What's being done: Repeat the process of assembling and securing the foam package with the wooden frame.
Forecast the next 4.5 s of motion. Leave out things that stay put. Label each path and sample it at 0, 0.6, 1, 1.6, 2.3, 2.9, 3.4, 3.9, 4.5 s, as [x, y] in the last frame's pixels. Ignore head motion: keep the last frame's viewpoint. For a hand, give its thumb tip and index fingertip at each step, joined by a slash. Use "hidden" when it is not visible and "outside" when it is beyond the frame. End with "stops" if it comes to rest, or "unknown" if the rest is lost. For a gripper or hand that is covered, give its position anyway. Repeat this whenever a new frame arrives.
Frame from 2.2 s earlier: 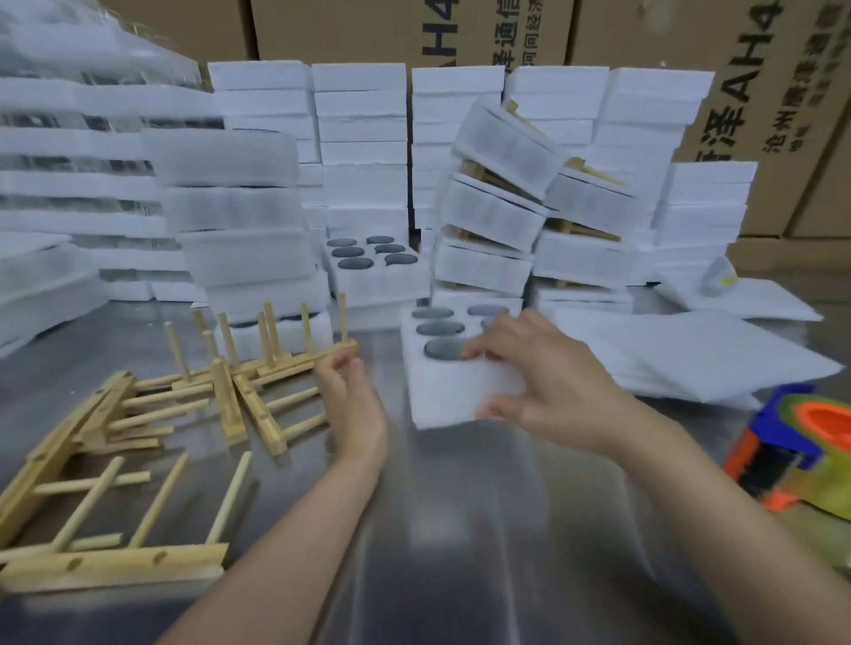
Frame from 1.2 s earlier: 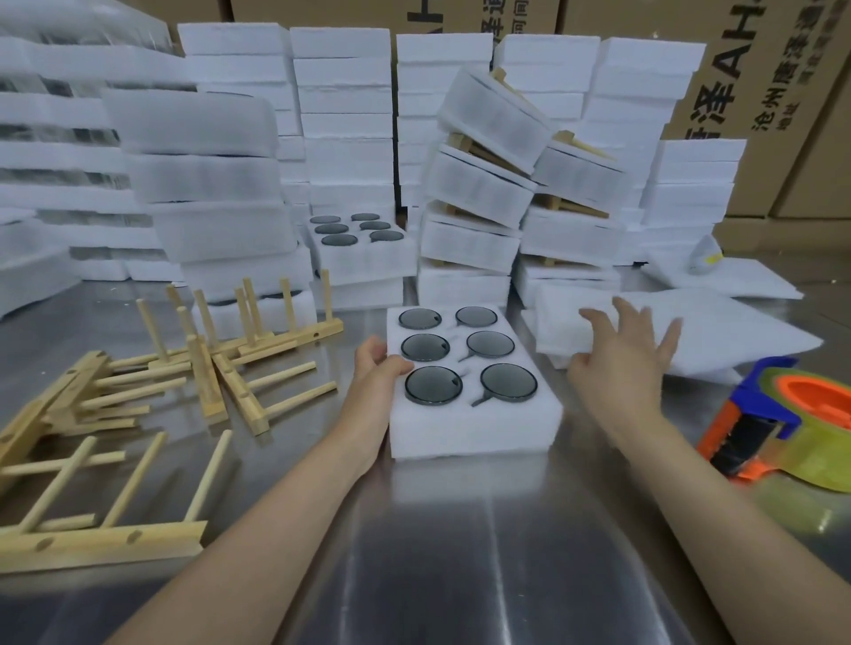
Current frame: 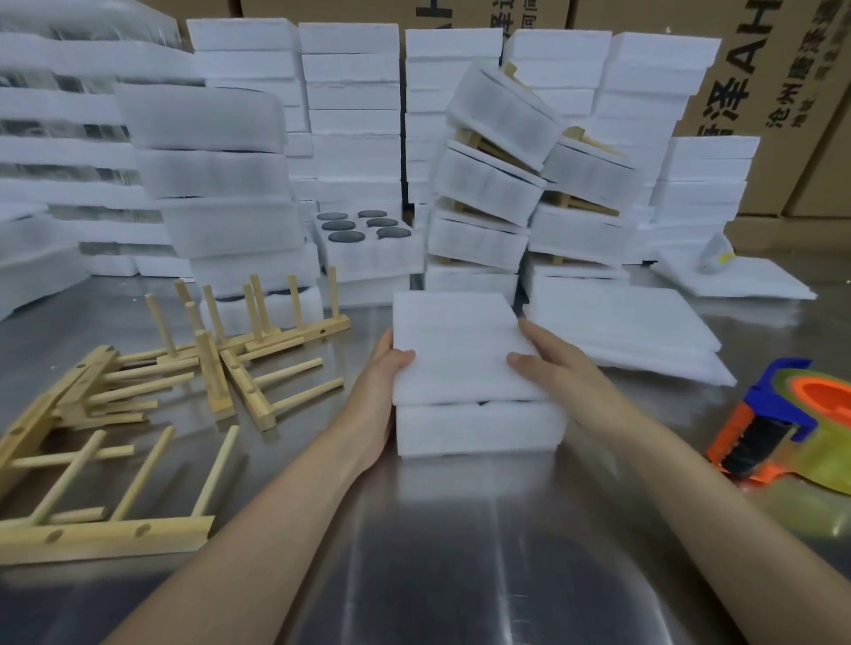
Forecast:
white foam cover sheet: [465, 347] [489, 368] [482, 360] [472, 355] stops
wooden three-peg rack: [270, 387] [270, 387] [270, 387] [270, 387] [270, 387] [253, 387] [406, 325] [424, 333] [444, 336]
left hand: [415, 359]/[424, 323] [395, 337]/[416, 302] [406, 347]/[415, 337] [422, 342]/[434, 335] [442, 366]/[395, 319] [329, 388]/[334, 365] [423, 354]/[470, 336] [418, 334]/[424, 331] [410, 308]/[430, 318]
right hand: [508, 355]/[505, 318] [531, 333]/[528, 287] [509, 355]/[521, 317] [508, 349]/[513, 337] [502, 347]/[513, 310] [509, 350]/[492, 325] [509, 347]/[492, 323] [509, 349]/[491, 326] [489, 339]/[489, 313]

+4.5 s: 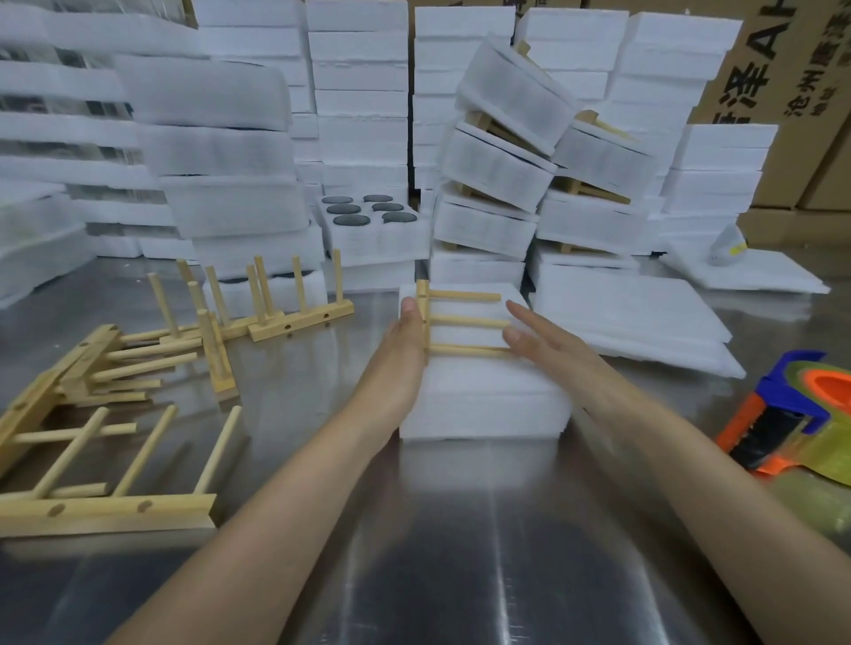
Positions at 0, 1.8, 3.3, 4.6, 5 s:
orange and blue tape dispenser: [795, 415] hidden [568, 253] [630, 296] [629, 297]

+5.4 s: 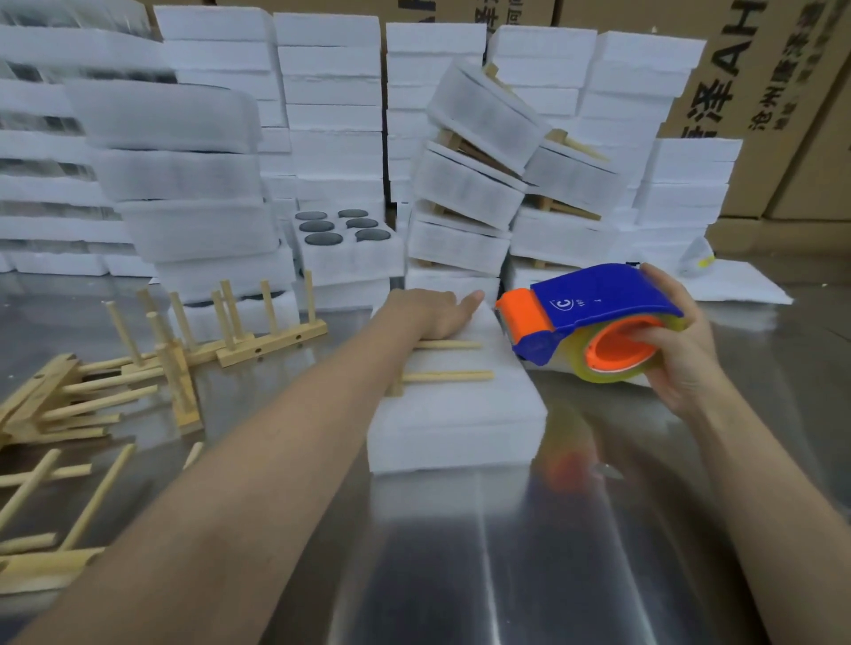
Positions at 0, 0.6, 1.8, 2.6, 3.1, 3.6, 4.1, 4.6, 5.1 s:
white foam tray with six glass cups: [453, 440] [421, 477] [467, 483] [467, 483] [467, 483] [467, 483] [467, 483] [467, 483] [430, 465]
white foam cover sheet: [453, 362] [420, 387] [427, 394] [427, 394] [427, 394] [427, 394] [427, 394] [427, 394] [434, 387]
wooden three-peg rack: [425, 346] [389, 368] [402, 378] [402, 378] [402, 378] [402, 378] [402, 378] [402, 378] [411, 366]
orange and blue tape dispenser: [593, 321] [581, 337] [685, 360] [677, 364] [705, 401] [738, 445] stops
left hand: [481, 291]/[450, 301] [461, 295]/[441, 303] [561, 344]/[536, 373] [564, 364]/[565, 373] unknown
right hand: [619, 330]/[638, 272] [618, 358]/[635, 273] [734, 379]/[730, 309] [733, 377]/[711, 309] unknown

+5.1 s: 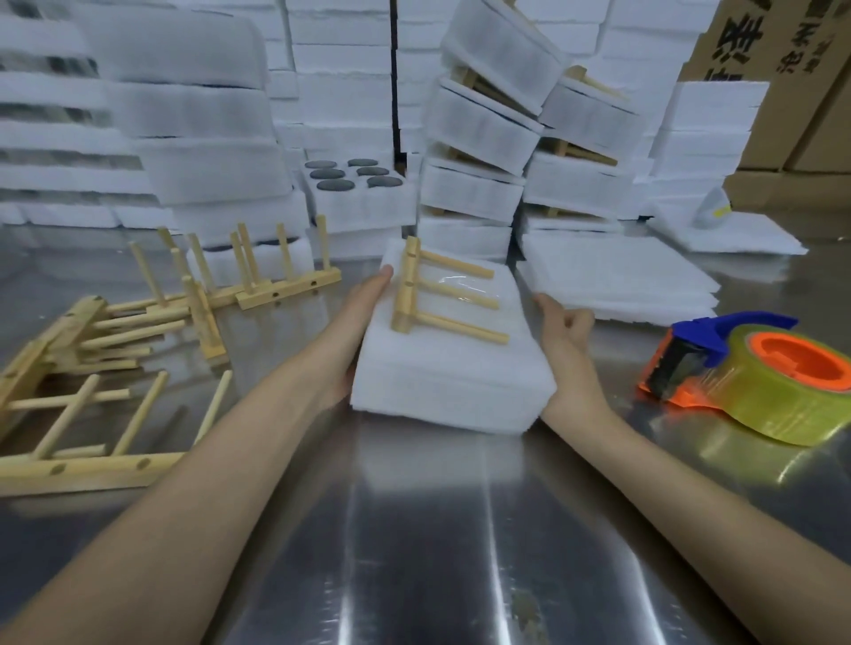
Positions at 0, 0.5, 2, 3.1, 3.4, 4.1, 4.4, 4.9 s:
white foam tray with six glass cups: [449, 386] [451, 366] [445, 346] [606, 27] outside [582, 6] [595, 22] [595, 22]
white foam cover sheet: [453, 314] [447, 281] [433, 276] outside outside hidden hidden hidden
wooden three-peg rack: [432, 290] [410, 261] [408, 263] outside outside outside outside outside
left hand: [394, 271]/[419, 295] [370, 259]/[384, 264] [351, 276]/[362, 263] [420, 298]/[424, 272] [417, 309]/[436, 298] [408, 307]/[432, 314] [393, 309]/[415, 304] [416, 342]/[427, 341]
right hand: [523, 312]/[540, 301] [497, 314]/[483, 311] [521, 283]/[521, 239] [636, 121]/[707, 21] outside [598, 73]/outside [440, 349]/[414, 355] [408, 269]/[381, 232]

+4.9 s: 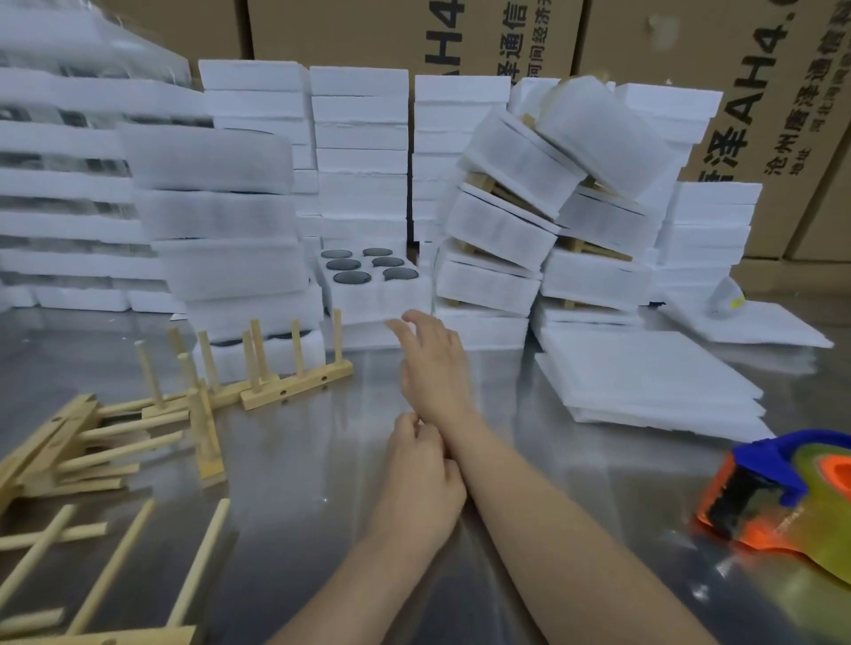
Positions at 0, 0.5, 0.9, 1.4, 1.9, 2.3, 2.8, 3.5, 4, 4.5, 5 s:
white foam tray with six glass cups: [374, 283] [368, 281] [393, 300] [454, 446] [481, 450] [486, 464] [487, 479] [491, 516] stops
white foam cover sheet: [648, 366] [648, 366] [648, 366] [648, 366] [659, 376] [497, 385] [496, 394] [486, 432] [484, 438] [483, 455] [483, 455]
wooden three-peg rack: [298, 372] [298, 372] [298, 372] [298, 372] [298, 372] [298, 372] [298, 372] [298, 372] [298, 372] [277, 412] [322, 409]
left hand: [436, 454]/[449, 454] [435, 441]/[439, 397] [396, 397]/[363, 361] [396, 397]/[396, 382] [423, 462]/[415, 382] [384, 378]/[415, 379] [408, 425]/[429, 396] [442, 426]/[426, 385] [418, 406]/[401, 393] [360, 410]/[355, 413] [294, 422]/[308, 434]
right hand: [425, 367]/[398, 328] [380, 310]/[372, 266] [404, 328]/[401, 272] [495, 436]/[468, 427] [598, 386]/[590, 375] [585, 372]/[547, 372] [534, 413]/[526, 361] [529, 428]/[502, 377] [536, 429]/[506, 377] [533, 431]/[503, 409] [480, 491]/[496, 439]

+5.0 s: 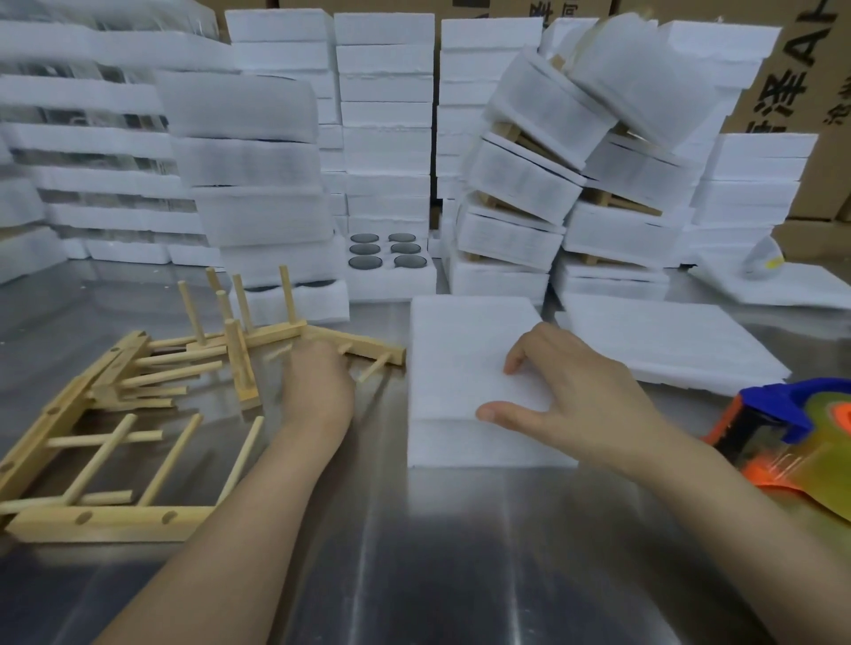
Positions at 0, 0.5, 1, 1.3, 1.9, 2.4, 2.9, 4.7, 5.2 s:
wooden three-peg rack: [346, 347] [376, 252] [451, 327] [450, 326] [477, 342] stops
left hand: [320, 359]/[333, 371] [342, 266]/[328, 224] [406, 354]/[441, 345] [424, 359]/[443, 354] [435, 343]/[450, 326] [428, 351]/[439, 331] [423, 352]/[449, 341] unknown
right hand: [487, 410]/[507, 372] [487, 419]/[503, 370] [514, 377]/[486, 341] [490, 364]/[465, 336] [529, 308]/[562, 335] [523, 367]/[498, 357] [500, 371]/[491, 351] unknown

